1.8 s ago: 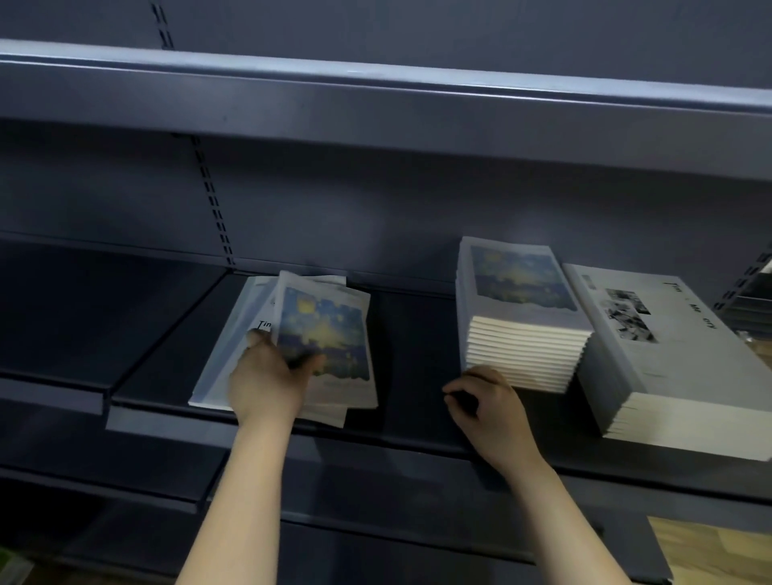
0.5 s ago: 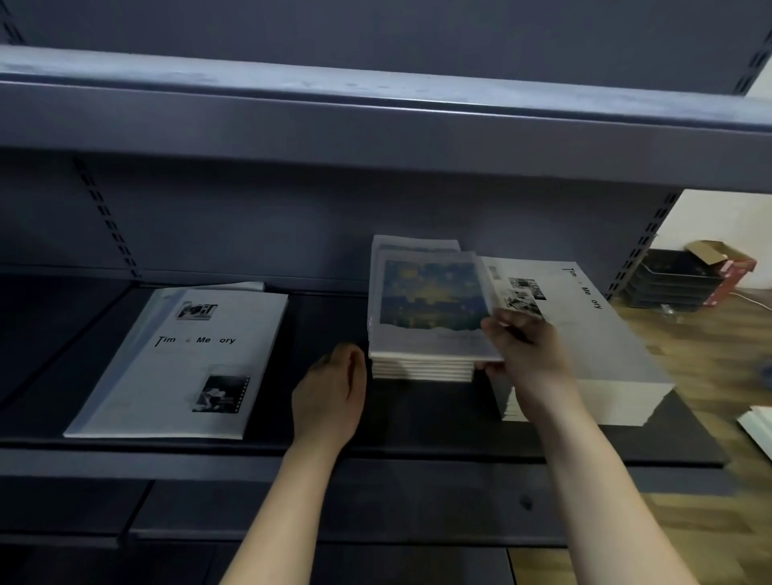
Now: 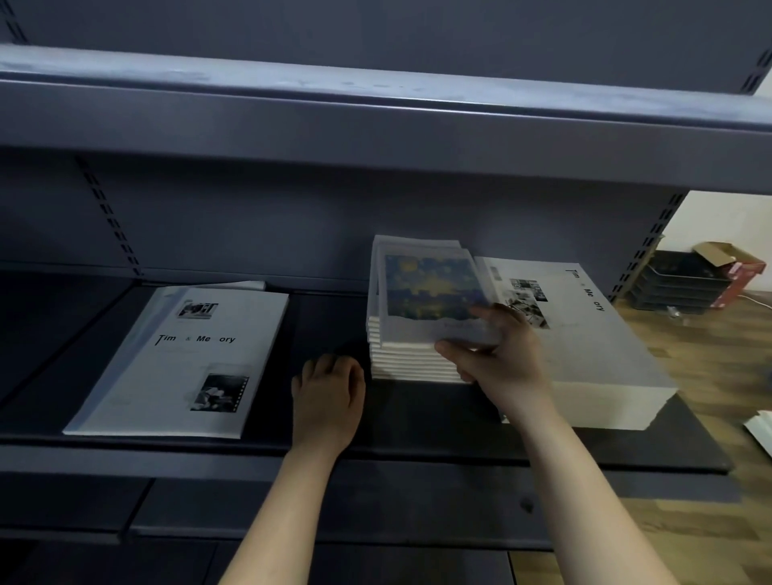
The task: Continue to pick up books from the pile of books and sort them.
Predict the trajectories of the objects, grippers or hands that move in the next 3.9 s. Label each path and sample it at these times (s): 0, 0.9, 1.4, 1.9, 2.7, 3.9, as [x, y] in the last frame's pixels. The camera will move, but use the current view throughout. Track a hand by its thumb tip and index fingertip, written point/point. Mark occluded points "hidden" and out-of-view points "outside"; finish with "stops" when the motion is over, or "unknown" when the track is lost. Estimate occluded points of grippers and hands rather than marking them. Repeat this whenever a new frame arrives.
small notebook with blue and yellow painted cover: [434, 293] [422, 274] stops
large Time & Memory notebook with two small photos: [191, 357] [191, 357] [191, 357] [191, 357] [210, 357] [248, 309]
left hand: [355, 370]/[355, 370] [355, 368]/[354, 369] [356, 370]/[355, 369] [338, 376]/[342, 371] [193, 369]/[154, 365] [120, 348]/[119, 344]
right hand: [433, 346]/[459, 306] [422, 319]/[446, 290] [429, 317]/[449, 289] [457, 350]/[465, 334] [335, 393]/[326, 386] [305, 389]/[309, 364]

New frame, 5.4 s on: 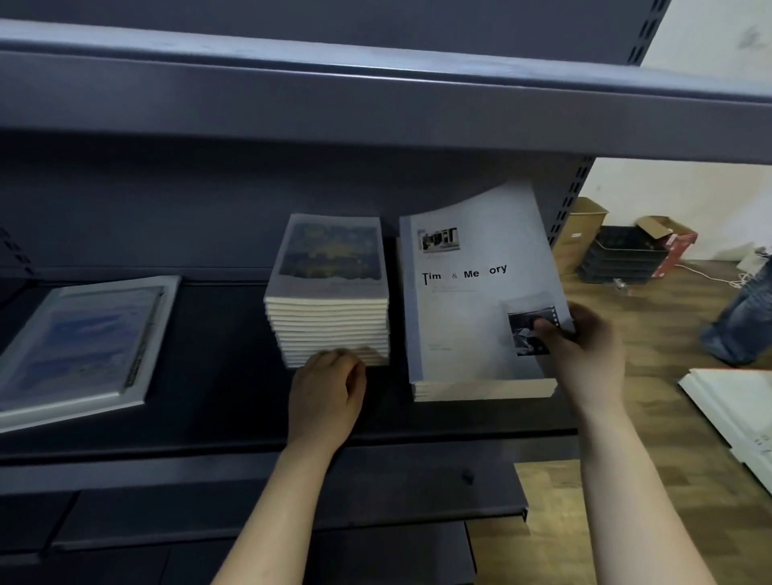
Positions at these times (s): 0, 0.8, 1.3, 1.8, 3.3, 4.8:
large Time & Memory notebook with two small photos: [482, 289] [475, 308] [482, 304] [476, 292] [472, 292] [471, 289]
small blue Want to do notebook: [77, 343] [77, 343] [77, 343] [77, 343] [77, 343] [54, 348]
left hand: [360, 367]/[361, 379] [358, 371]/[358, 382] [357, 370]/[358, 382] [354, 370]/[357, 382] [350, 369]/[356, 379] [72, 366]/[0, 368]
right hand: [539, 324]/[531, 315] [537, 331]/[543, 324] [514, 374]/[532, 327] [505, 353]/[528, 318] [516, 334]/[515, 325] [264, 383]/[257, 375]

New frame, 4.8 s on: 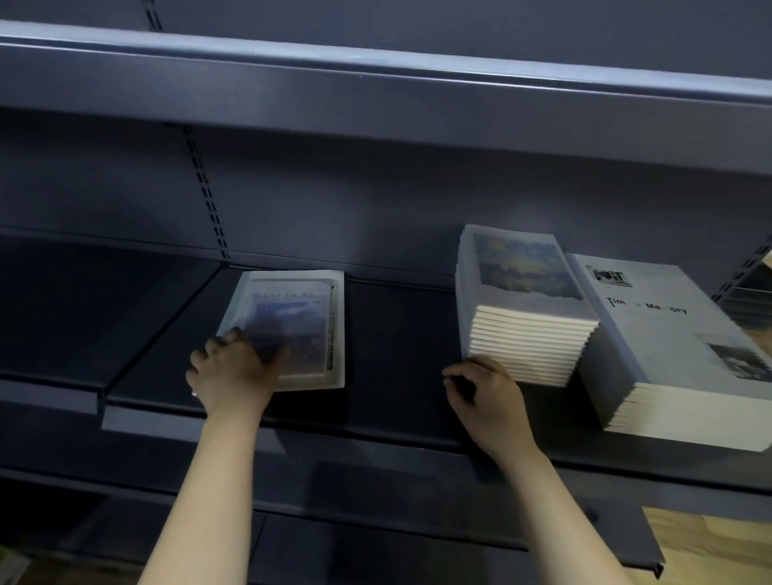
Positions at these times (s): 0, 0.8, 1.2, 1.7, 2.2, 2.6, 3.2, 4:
small blue Want to do notebook: [287, 328] [450, 269] [547, 285] [542, 294] [543, 280] [531, 267] stops
left hand: [289, 345]/[232, 339] [378, 283]/[389, 286] [463, 294]/[471, 289] [437, 346]/[431, 344] [433, 357]/[427, 349] [433, 357]/[429, 348] [431, 357]/[428, 349] [295, 356]/[286, 344]
right hand: [450, 387]/[443, 378] [505, 320]/[502, 299] [595, 323]/[600, 296] [544, 348]/[579, 309] [546, 331]/[571, 303] [538, 311]/[565, 284] [537, 311]/[557, 286] [445, 377]/[441, 362]

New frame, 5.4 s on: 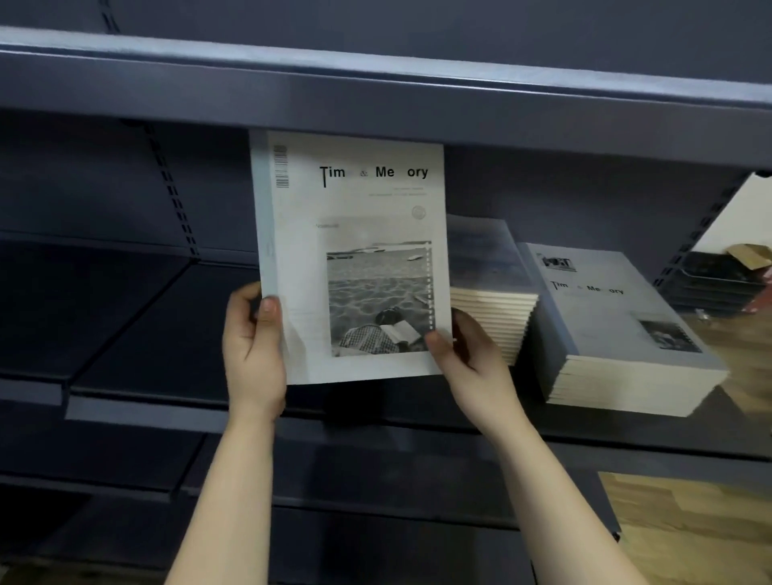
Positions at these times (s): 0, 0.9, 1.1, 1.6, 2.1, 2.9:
large Time & Memory notebook with beach photo: [355, 256] [639, 295] [642, 305] [629, 316] [643, 310] [629, 300]
left hand: [269, 299]/[278, 287] [494, 362]/[492, 371] [496, 370]/[492, 378] [490, 374]/[490, 376] stops
right hand: [427, 332]/[424, 310] [702, 351]/[695, 343] [705, 347]/[702, 343] [684, 352]/[706, 348] [658, 383]/[672, 346] [641, 366]/[657, 333]

